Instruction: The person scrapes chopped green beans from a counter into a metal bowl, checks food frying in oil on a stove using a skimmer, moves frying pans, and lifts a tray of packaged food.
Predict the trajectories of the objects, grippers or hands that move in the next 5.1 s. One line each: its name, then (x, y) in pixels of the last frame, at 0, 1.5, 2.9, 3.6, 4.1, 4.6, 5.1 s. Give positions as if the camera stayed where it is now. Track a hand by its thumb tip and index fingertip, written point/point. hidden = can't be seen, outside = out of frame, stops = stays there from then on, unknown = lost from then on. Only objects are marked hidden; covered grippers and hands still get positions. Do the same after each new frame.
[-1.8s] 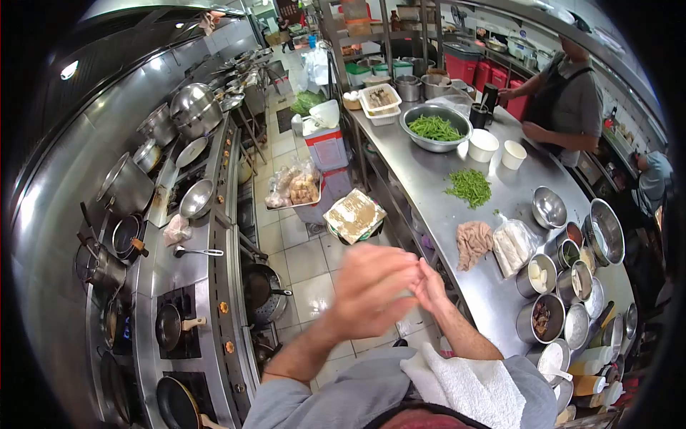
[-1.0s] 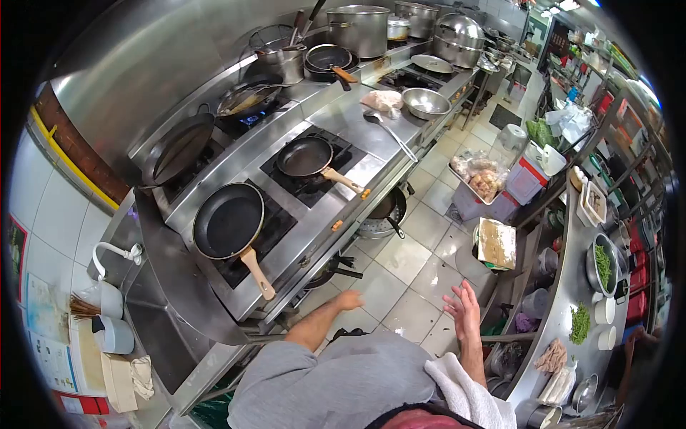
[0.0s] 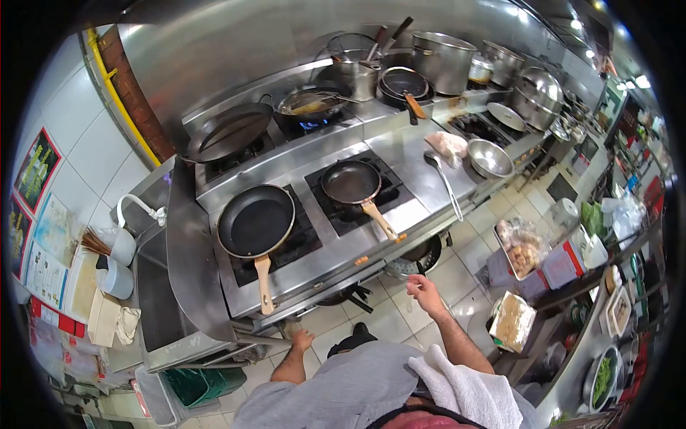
long-handled mesh skimmer: (312, 103) (324, 79) (307, 100) hidden hidden hidden hidden
left hand: (315, 338)/(308, 333) (365, 334)/(357, 341) (409, 338)/(406, 346) (452, 361)/(452, 367) (481, 374)/(479, 392) (486, 330)/(473, 352) (476, 336)/(468, 363)
right hand: (408, 285)/(410, 278) (376, 94)/(373, 93) (345, 108)/(341, 102) (352, 117)/(352, 98) (424, 375)/(424, 380) (459, 384)/(469, 386) (464, 388)/(476, 390)

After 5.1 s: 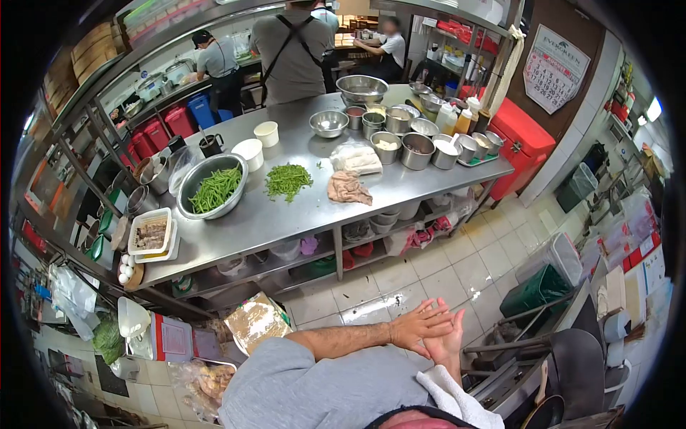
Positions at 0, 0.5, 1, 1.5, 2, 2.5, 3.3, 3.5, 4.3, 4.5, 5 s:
small steel mixing bowl: (329, 123) (329, 123) (329, 123) (329, 123) (329, 123) (329, 123) (329, 123) (329, 123) (327, 119) (324, 112) (322, 109)
left hand: (428, 357)/(449, 332) (326, 325)/(324, 323) (337, 329)/(334, 322) (336, 332)/(333, 323) (333, 336)/(329, 328) (318, 348)/(312, 341) (233, 179)/(248, 175) (229, 161)/(239, 150) (311, 82)/(295, 81) (300, 87)/(290, 95) (274, 201)/(273, 208)
right hand: (460, 309)/(440, 301) (461, 306)/(462, 298) (428, 344)/(428, 343) (420, 380)/(420, 380) (424, 369)/(425, 367) (421, 374)/(421, 374) (347, 211)/(351, 196) (334, 188)/(335, 171) (329, 129)/(327, 128) (326, 120)/(323, 119) (303, 130)/(303, 130)

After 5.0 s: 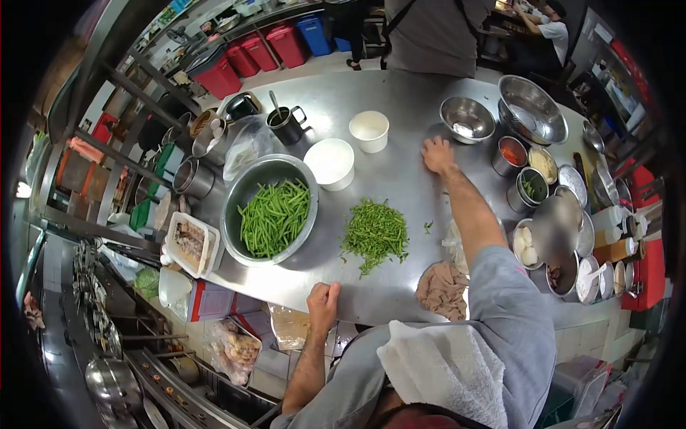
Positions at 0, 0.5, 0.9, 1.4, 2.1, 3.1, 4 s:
pinkish-brown wiping cloth: (443, 290) (443, 290) (443, 290) (429, 260) (448, 177) (382, 190) (399, 208)
small steel mixing bowl: (467, 119) (467, 119) (467, 119) (467, 119) (467, 119) (467, 119) (468, 143)
left hand: (338, 284)/(335, 291) (347, 287)/(331, 270) stops
right hand: (427, 149)/(427, 145) (441, 188)/(444, 182) (422, 286)/(427, 265) (436, 247)/(447, 236) (441, 163)/(456, 153) (390, 198)/(378, 182) (453, 163)/(453, 162)

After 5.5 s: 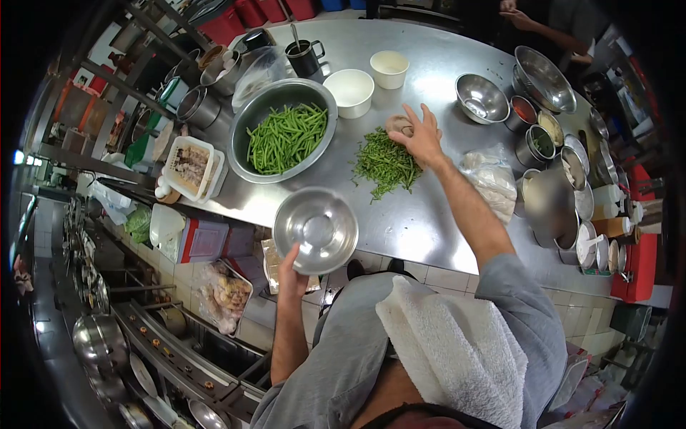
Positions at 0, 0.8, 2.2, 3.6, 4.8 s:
pinkish-brown wiping cloth: (402, 129) (418, 128) (430, 196) (393, 219) (385, 198)
small steel mixing bowl: (315, 230) (371, 262) (374, 261) (359, 262) (359, 263)
left hand: (294, 247)/(302, 237) (349, 263)/(357, 264) (354, 253)/(367, 256) (337, 251)/(355, 253) (334, 252)/(352, 254)
right hand: (394, 132)/(406, 105) (410, 121)/(412, 102) (427, 204)/(431, 184) (391, 229)/(393, 208) (384, 207)/(380, 190)

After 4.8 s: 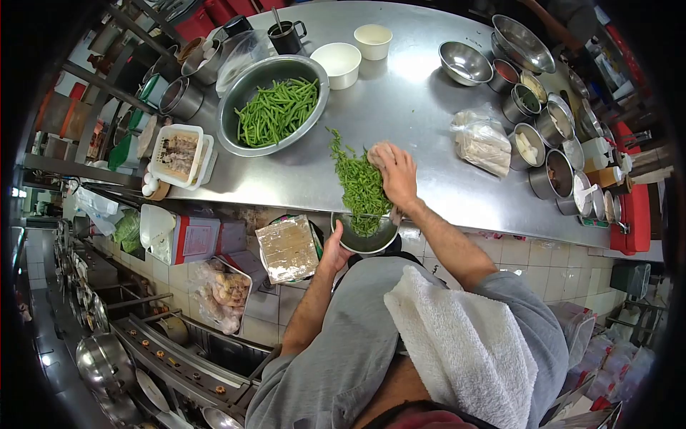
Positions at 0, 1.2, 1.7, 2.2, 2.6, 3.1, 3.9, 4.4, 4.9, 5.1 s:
pinkish-brown wiping cloth: (382, 163) (366, 114) (335, 144) (353, 158) (362, 177) (355, 122) (343, 148) (342, 155) (364, 154) (362, 166)
small steel mixing bowl: (366, 228) (358, 228) (354, 229) stops
left hand: (337, 221)/(356, 223) (329, 224)/(347, 224) (326, 225)/(344, 224) stops
right hand: (385, 167)/(380, 149) (368, 112)/(359, 97) (343, 147)/(328, 142) (364, 165)/(350, 154) (371, 183)/(364, 165) (358, 119)/(351, 103) (335, 148)/(320, 144) (331, 160)/(313, 159) (370, 155)/(354, 146) (373, 172)/(359, 159)

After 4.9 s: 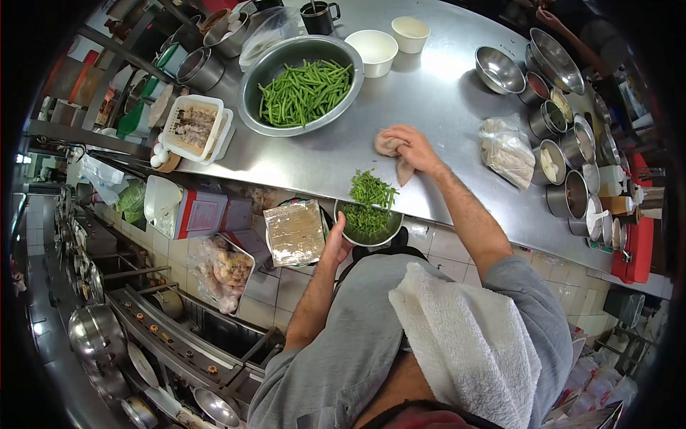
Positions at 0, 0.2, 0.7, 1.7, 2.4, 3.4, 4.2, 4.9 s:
pinkish-brown wiping cloth: (393, 148) (390, 160) (397, 161) (361, 201) (363, 202) (413, 193) (452, 162) (452, 162)
small steel mixing bowl: (369, 220) (369, 222) (369, 223) (364, 222) (364, 222) (356, 230) (374, 322) (465, 404)
left hand: (340, 213)/(358, 213) (340, 213)/(358, 214) (339, 214)/(358, 215) (336, 214)/(355, 211) (337, 216)/(357, 214) (327, 231)/(345, 228) (369, 352)/(369, 329) (474, 413)/(465, 402)
right hand: (398, 150)/(384, 138) (400, 168)/(388, 152) (404, 164)/(398, 147) (376, 204)/(356, 201) (380, 207)/(359, 203) (410, 201)/(405, 189) (407, 290)/(385, 304) (474, 386)/(471, 391)

